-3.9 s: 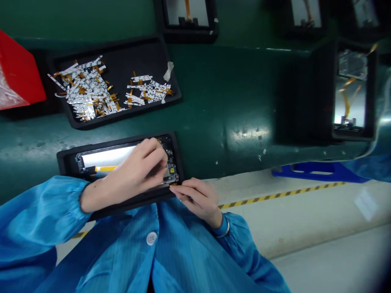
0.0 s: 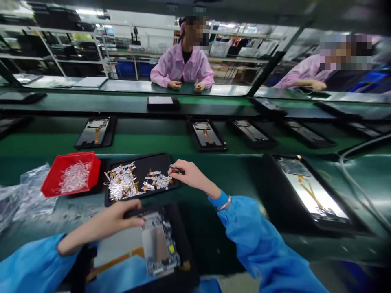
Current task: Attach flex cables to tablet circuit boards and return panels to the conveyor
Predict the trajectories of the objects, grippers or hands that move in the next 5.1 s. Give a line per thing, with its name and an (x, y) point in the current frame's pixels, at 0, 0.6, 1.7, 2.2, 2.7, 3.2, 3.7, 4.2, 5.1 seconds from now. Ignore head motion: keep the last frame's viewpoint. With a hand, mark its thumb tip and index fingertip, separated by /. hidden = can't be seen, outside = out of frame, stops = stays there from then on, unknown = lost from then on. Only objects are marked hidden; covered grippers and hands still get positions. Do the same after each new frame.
metal tweezers: (176, 169) (160, 168) (162, 179) (177, 201) (170, 222) (170, 224) (170, 223) (171, 223) (185, 210)
white and orange flex cable: hidden hidden (147, 180) (155, 215) (156, 224) (155, 223) (154, 224) (154, 225) (160, 224)
left hand: (146, 225)/(142, 222) (141, 180)/(141, 184) (145, 181)/(141, 187) (150, 220)/(147, 229) (109, 204)/(114, 199) (145, 225)/(149, 222) (140, 231)/(146, 226) (138, 230)/(146, 223) (149, 232)/(158, 221)
right hand: (171, 175)/(170, 176) (153, 173)/(155, 172) (155, 181)/(151, 178) (161, 208)/(158, 210) (161, 220)/(160, 224) (162, 220)/(161, 224) (165, 219)/(161, 224) (163, 222)/(161, 225) (177, 213)/(174, 218)

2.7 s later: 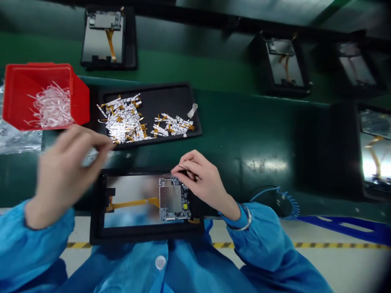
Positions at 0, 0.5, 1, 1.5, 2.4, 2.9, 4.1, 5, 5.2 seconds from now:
metal tweezers: (188, 173) (186, 175) (187, 174) (187, 174) (217, 165) (203, 157) (204, 159) (211, 236) (204, 243)
white and orange flex cable: (169, 174) (167, 172) (166, 173) (166, 174) (174, 174) (178, 175) stops
left hand: (104, 149)/(111, 142) (156, 175)/(160, 171) (149, 180)/(157, 175) (147, 178)/(156, 171) (161, 181)/(172, 171) (163, 181)/(177, 173) (167, 189)/(177, 181) (168, 194)/(178, 188) (183, 212)/(182, 197)
right hand: (176, 170)/(174, 174) (177, 170)/(175, 174) (181, 169)/(175, 174) (178, 172)/(175, 175) (204, 167)/(198, 172) (186, 167)/(200, 158) (184, 166)/(199, 160) (197, 226)/(195, 227) (193, 231)/(189, 230)

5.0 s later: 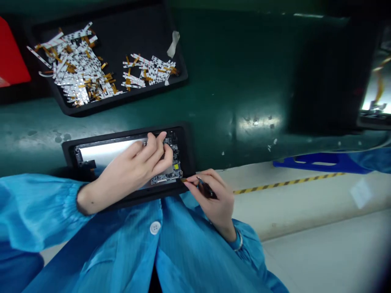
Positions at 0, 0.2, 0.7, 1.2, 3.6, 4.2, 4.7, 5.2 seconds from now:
metal tweezers: (202, 186) (195, 193) (184, 198) (185, 201) (350, 56) hidden hidden hidden
left hand: (153, 155)/(165, 149) (172, 170)/(170, 156) (163, 158)/(166, 161) (154, 164)/(158, 166) unknown
right hand: (188, 181)/(186, 181) (184, 186)/(180, 186) (178, 186)/(176, 188) (179, 188)/(176, 189) outside/(371, 17) unknown

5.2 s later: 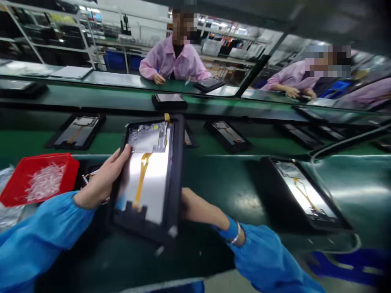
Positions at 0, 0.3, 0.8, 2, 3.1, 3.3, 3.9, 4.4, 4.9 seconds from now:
tablet panel in black holder: (148, 175) (112, 264) (119, 262) stops
metal tweezers: hidden (150, 170) (144, 173) (150, 210) (164, 221) (160, 222) hidden hidden hidden
white and orange flex cable: hidden hidden (133, 181) (137, 211) (147, 220) (144, 223) (143, 223) (143, 222) (146, 222)
left hand: (135, 144)/(138, 151) (133, 226)/(135, 216) (129, 181)/(130, 182) (132, 208)/(127, 218) unknown
right hand: (166, 209)/(164, 209) (148, 178)/(148, 179) (138, 182)/(140, 182) (139, 209)/(133, 213) (155, 222)/(150, 218) (156, 222)/(148, 225) (155, 220)/(149, 221) (156, 219)/(151, 220) (158, 223)/(149, 221)

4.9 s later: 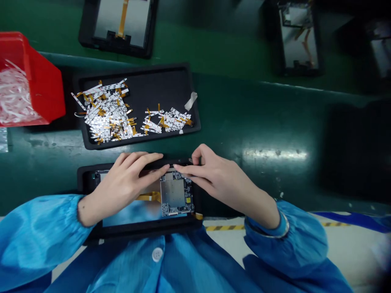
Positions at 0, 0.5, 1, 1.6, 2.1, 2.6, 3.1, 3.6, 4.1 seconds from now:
metal tweezers: hidden (220, 155) (207, 148) (209, 147) (208, 148) (210, 147) (210, 147) (212, 147) (222, 152)
white and orange flex cable: (171, 168) (181, 169) (181, 169) (184, 168) (184, 168) (184, 168) (183, 168) (184, 168) (185, 171)
left hand: (151, 176)/(167, 165) (162, 175)/(180, 165) (161, 174)/(179, 165) (182, 165)/(180, 166) (170, 185)/(178, 176) (170, 186)/(180, 176) (167, 186)/(179, 175) stops
right hand: (187, 171)/(173, 167) (216, 140)/(211, 159) (192, 157)/(205, 147) (192, 155)/(206, 147) (190, 157)/(205, 148) (193, 155)/(206, 148) (191, 156)/(206, 148) (190, 160)/(206, 150) (205, 155)/(215, 154)

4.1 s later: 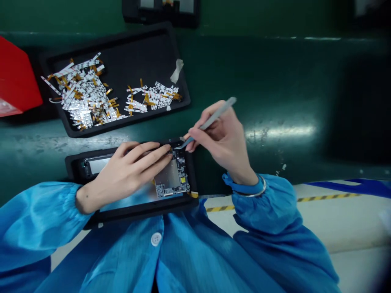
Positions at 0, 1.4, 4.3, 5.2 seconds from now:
metal tweezers: (210, 121) (190, 212) hidden hidden
left hand: (157, 167)/(171, 156) (166, 178)/(165, 182) outside unknown
right hand: (190, 127)/(203, 126) (187, 202)/(179, 200) outside unknown

